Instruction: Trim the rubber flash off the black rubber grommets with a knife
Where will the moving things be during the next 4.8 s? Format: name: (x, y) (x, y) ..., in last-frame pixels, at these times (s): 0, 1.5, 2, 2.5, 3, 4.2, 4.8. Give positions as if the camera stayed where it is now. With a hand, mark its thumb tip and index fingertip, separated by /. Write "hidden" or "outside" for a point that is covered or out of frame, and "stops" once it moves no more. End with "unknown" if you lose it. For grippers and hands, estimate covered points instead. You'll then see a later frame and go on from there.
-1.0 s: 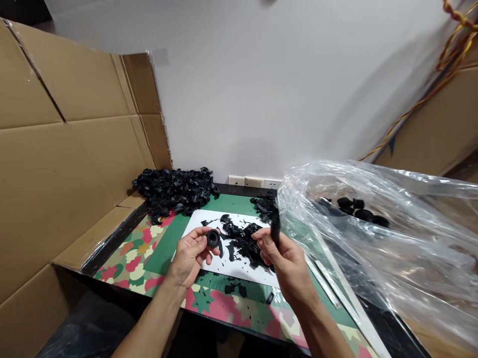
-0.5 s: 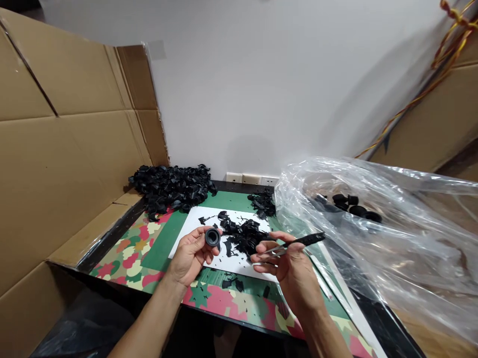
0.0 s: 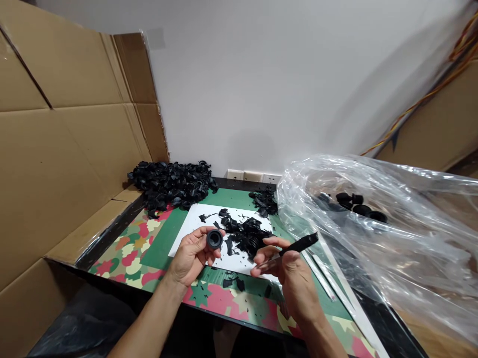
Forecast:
black-handled trimming knife: (291, 249) (279, 275) (240, 256) (240, 256) (267, 256) (250, 252) (268, 245)
black rubber grommet: (214, 240) (219, 242) (225, 243) (227, 246) (224, 243) (230, 253) (232, 260)
left hand: (213, 233)/(216, 231) (219, 234)/(222, 233) (225, 238)/(224, 237) (227, 240)/(225, 238) (224, 232)/(226, 236) (232, 240)/(235, 240) (235, 246)/(238, 250)
right hand: (291, 248)/(264, 243) (266, 265)/(242, 270) (231, 251)/(225, 260) (239, 254)/(238, 256) (249, 249)/(249, 262) (243, 246)/(234, 247) (260, 244)/(258, 249)

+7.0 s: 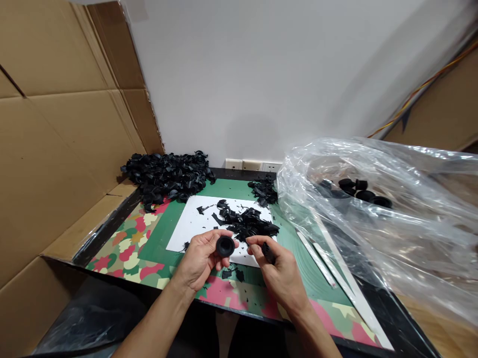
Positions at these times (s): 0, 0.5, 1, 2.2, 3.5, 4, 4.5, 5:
black-handled trimming knife: (268, 254) (265, 260) (248, 256) (253, 251) (237, 258) (266, 245) (266, 248) (269, 252)
right hand: (252, 246)/(246, 244) (248, 252)/(250, 263) (236, 250)/(230, 257) (237, 246)/(239, 259) (234, 259)/(228, 263) (254, 242)/(256, 250) (254, 246)/(249, 243) (249, 243)/(245, 248)

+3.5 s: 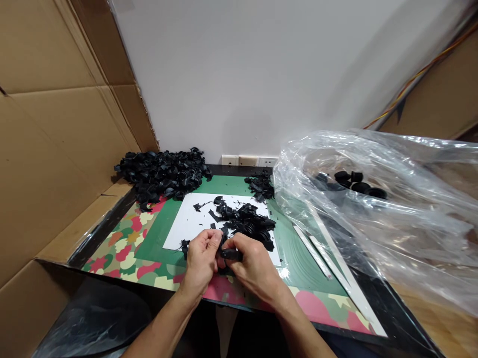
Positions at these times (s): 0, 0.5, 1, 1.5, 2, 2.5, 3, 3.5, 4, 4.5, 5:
black-handled trimming knife: (233, 255) (262, 241) (261, 244) (264, 247) (245, 252) (245, 244) (241, 251) (241, 254) (267, 242) (252, 250) (238, 252)
black rubber grommet: (223, 244) (220, 243) (221, 241) (222, 242) (224, 242) (229, 236) (227, 238) (229, 242) (225, 237) stops
left hand: (223, 230)/(224, 236) (221, 228)/(226, 235) (224, 228)/(227, 234) (225, 230)/(228, 231) (224, 230)/(228, 233) (231, 238)/(230, 228) (231, 239)/(228, 229) (236, 246)/(232, 234) (227, 237)/(227, 228) (227, 236)/(228, 230) (233, 237)/(228, 231)
right hand: (231, 256)/(224, 260) (250, 238)/(252, 246) (250, 242)/(245, 239) (245, 240)/(241, 244) (231, 247)/(227, 254) (233, 240)/(231, 251) (233, 249)/(228, 256) (234, 253)/(236, 261) (250, 237)/(250, 246) (235, 243)/(234, 254) (233, 252)/(231, 256)

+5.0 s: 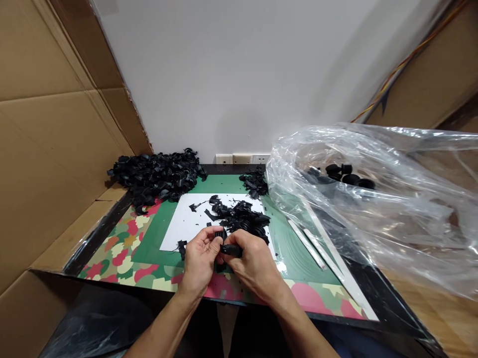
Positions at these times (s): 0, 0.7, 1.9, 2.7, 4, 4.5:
black-handled trimming knife: (233, 251) (243, 244) (262, 241) (261, 243) (253, 246) (253, 247)
left hand: (227, 236)/(223, 230) (225, 232)/(228, 229) (216, 228)/(221, 227) (215, 227)/(221, 224) stops
right hand: (228, 251)/(226, 254) (227, 240)/(229, 253) (245, 234)/(247, 248) (244, 233)/(237, 236) (235, 239)/(237, 251) (234, 238)/(244, 251)

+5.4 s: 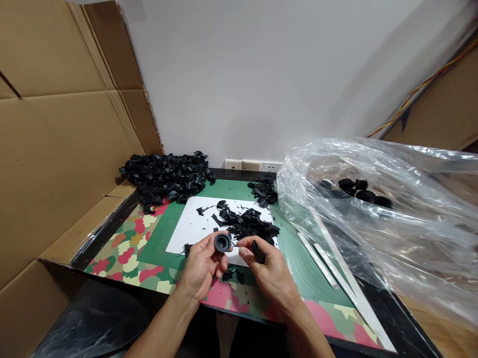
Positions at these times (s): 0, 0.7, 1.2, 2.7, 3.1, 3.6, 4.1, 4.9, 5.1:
black-handled trimming knife: (258, 253) (255, 236) (274, 243) (401, 195) (299, 240) (269, 244) (245, 242) (248, 239) (241, 241)
black rubber grommet: (222, 243) (221, 243) (227, 241) (361, 193) hidden hidden hidden hidden hidden
black rubber grommet with ragged flash: hidden hidden hidden hidden hidden (205, 199) (228, 230) (227, 232) (226, 234)
left hand: (222, 233)/(227, 234) (222, 233)/(227, 232) (231, 248)/(218, 224) (199, 210)/(200, 206) (227, 219)/(235, 212) (207, 206)/(205, 196) (223, 245)/(222, 228) (230, 240)/(219, 231) (233, 237)/(226, 239)
right hand: (240, 245)/(238, 251) (242, 232)/(250, 241) (257, 236)/(253, 231) (369, 186)/(371, 181) (281, 229)/(276, 231) (249, 235)/(247, 239) (227, 236)/(234, 244) (234, 233)/(241, 246) (231, 237)/(235, 246)

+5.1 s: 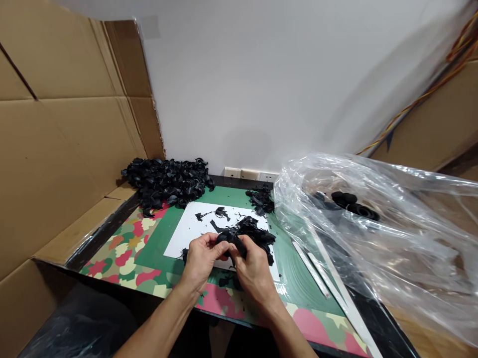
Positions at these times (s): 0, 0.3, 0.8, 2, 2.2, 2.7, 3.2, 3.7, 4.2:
black-handled trimming knife: (240, 247) (236, 247) (268, 219) (221, 246) (219, 246) (231, 238) (245, 216) (256, 230) (238, 247)
black rubber grommet with ragged flash: (226, 239) (224, 241) (223, 253) (215, 247) (213, 248) (211, 244) (231, 274) (213, 241) (219, 236)
left hand: (232, 242)/(225, 244) (227, 243)/(222, 250) (226, 253)/(220, 261) (216, 249)/(224, 249) (214, 249)/(223, 250) (210, 247)/(214, 250) (224, 262)/(229, 264) (215, 244)/(213, 241) (221, 233)/(218, 237)
right hand: (231, 243)/(234, 252) (230, 251)/(231, 253) (264, 222)/(262, 220) (229, 245)/(221, 241) (226, 246)/(218, 241) (220, 239)/(229, 250) (245, 220)/(240, 219) (248, 227)/(244, 224) (224, 246)/(223, 237)

